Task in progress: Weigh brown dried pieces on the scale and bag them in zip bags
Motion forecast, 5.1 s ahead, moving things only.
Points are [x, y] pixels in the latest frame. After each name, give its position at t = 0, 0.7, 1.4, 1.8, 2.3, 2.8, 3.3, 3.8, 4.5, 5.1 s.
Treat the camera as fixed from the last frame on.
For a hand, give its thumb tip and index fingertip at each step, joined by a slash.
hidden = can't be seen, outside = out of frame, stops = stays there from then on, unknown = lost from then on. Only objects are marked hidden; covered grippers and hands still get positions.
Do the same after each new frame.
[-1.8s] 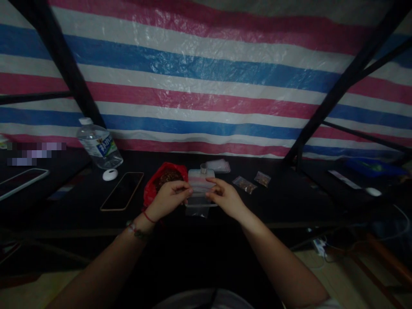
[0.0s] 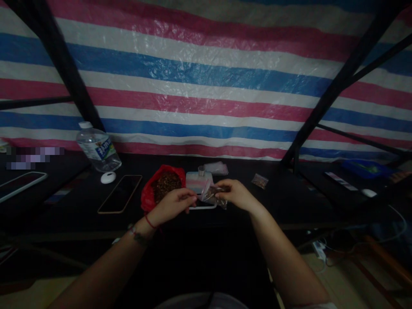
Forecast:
small zip bag for brown pieces: [213, 195] [198, 201] [199, 208] [199, 206] [200, 206] [198, 206] [198, 205] [194, 203] [162, 174] [156, 176]
left hand: [197, 198]/[198, 201] [200, 200]/[197, 204] [203, 201]/[199, 211] [202, 200]/[200, 206] [198, 205]/[199, 211] [195, 208]/[196, 215] [193, 207]/[194, 218] [197, 207]/[197, 201] [165, 182]/[161, 180] [154, 178]/[151, 174]
right hand: [216, 195]/[213, 189] [198, 204]/[198, 201] [201, 204]/[199, 211] [201, 205]/[201, 208] [202, 205]/[203, 211] [201, 207]/[200, 214] [206, 203]/[200, 205] [201, 211]/[193, 208] [213, 189]/[209, 187] [213, 190]/[210, 191]

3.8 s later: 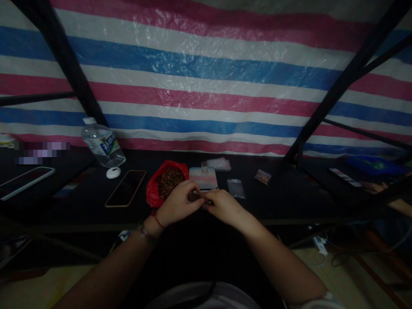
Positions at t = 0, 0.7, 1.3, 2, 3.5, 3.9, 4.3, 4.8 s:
small zip bag for brown pieces: [198, 197] [167, 169] [160, 171] [157, 171] [160, 173] [159, 172] [163, 175] [198, 179]
left hand: [201, 201]/[201, 196] [169, 177]/[165, 175] [159, 173]/[155, 169] [150, 168]/[152, 167] [151, 172]/[156, 169] [151, 174]/[156, 169] [155, 174]/[161, 170] [189, 180]/[186, 174]
right hand: [205, 205]/[197, 202] [216, 184]/[212, 182] [217, 185]/[214, 186] [216, 187]/[212, 188] [222, 182]/[220, 183] [222, 183]/[220, 184] [222, 182]/[220, 183] [207, 186]/[206, 187]

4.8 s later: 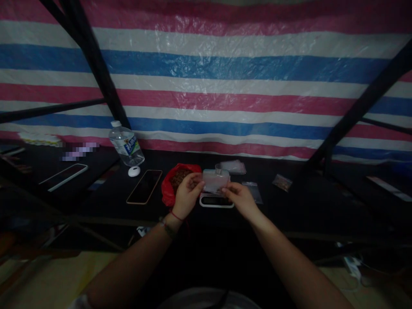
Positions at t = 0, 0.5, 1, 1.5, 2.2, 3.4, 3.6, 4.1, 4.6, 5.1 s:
small zip bag for brown pieces: [213, 182] [218, 187] [212, 199] [209, 207] [210, 203] [197, 194] [175, 164] [166, 158] [214, 185] [257, 192]
left hand: [204, 182]/[201, 175] [217, 194]/[214, 189] [204, 199]/[207, 191] [203, 202]/[204, 197] [204, 199]/[203, 201] [193, 188]/[193, 190] [168, 165]/[166, 167] [160, 160]/[161, 161] [207, 184]/[207, 194] [202, 185]/[202, 190]
right hand: [222, 190]/[220, 190] [227, 182]/[229, 187] [219, 192]/[208, 194] [211, 200]/[202, 201] [214, 197]/[204, 202] [208, 200]/[206, 205] [219, 180]/[217, 185] [190, 167]/[184, 170] [222, 176]/[222, 178] [261, 182]/[259, 183]

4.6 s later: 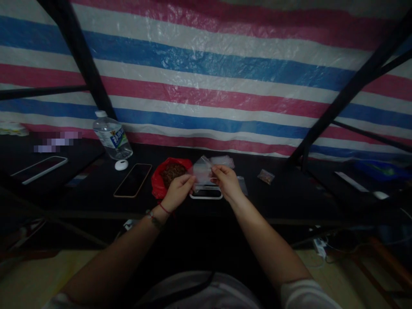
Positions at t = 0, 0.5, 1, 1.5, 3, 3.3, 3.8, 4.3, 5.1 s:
small zip bag for brown pieces: [203, 173] [242, 183] [241, 183] [241, 183] [241, 183] [241, 183] [241, 183] [241, 183] hidden
small zip bag for brown pieces: [266, 177] [266, 177] [264, 176] [212, 174] [206, 190] [206, 191] [204, 191] [205, 181] [172, 169]
left hand: [196, 177]/[197, 186] [192, 178]/[192, 183] [180, 174]/[180, 175] [200, 183]/[201, 184] [201, 194]/[199, 202] [201, 194]/[200, 201] [199, 196]/[200, 178] [194, 181]/[193, 174] [165, 167]/[165, 163]
right hand: [211, 169]/[212, 171] [247, 176]/[245, 177] [263, 181]/[262, 176] [220, 167]/[218, 166] [211, 191]/[210, 195] [212, 192]/[203, 190] [207, 201]/[202, 189] [213, 185]/[210, 177] [233, 177]/[229, 175]

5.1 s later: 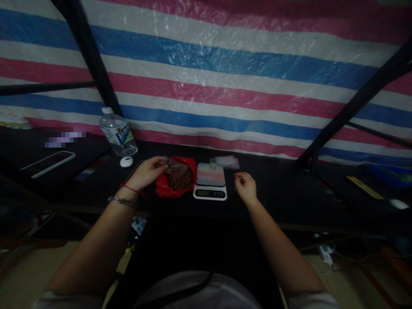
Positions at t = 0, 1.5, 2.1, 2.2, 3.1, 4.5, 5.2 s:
small zip bag for brown pieces: [176, 168] [171, 173] [168, 172] [169, 173] [170, 170] [169, 160] [211, 177]
left hand: [170, 166]/[169, 161] [164, 167]/[170, 167] [160, 164]/[164, 163] [161, 165]/[165, 165] [166, 167]/[165, 169] [166, 160]/[163, 161] [207, 182]/[207, 186]
right hand: [238, 178]/[234, 176] [237, 178]/[234, 176] [237, 178]/[234, 176] [238, 178]/[234, 176] [237, 178]/[233, 176] [236, 178]/[233, 176] [220, 178]/[219, 185]

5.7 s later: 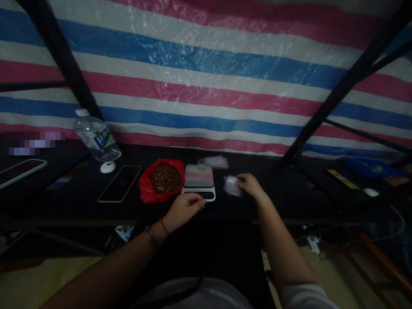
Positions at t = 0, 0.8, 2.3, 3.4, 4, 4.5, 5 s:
stack of empty zip bags: [216, 161] [216, 161] hidden [241, 178] [242, 182] [247, 190] [247, 190]
left hand: [205, 201]/[204, 208] [239, 188]/[236, 180] unknown
right hand: [237, 181]/[236, 177] [236, 185]/[231, 179] [245, 178]/[244, 177] [248, 173]/[248, 168] [249, 188]/[251, 183] [248, 201]/[250, 182] [248, 196]/[247, 188]

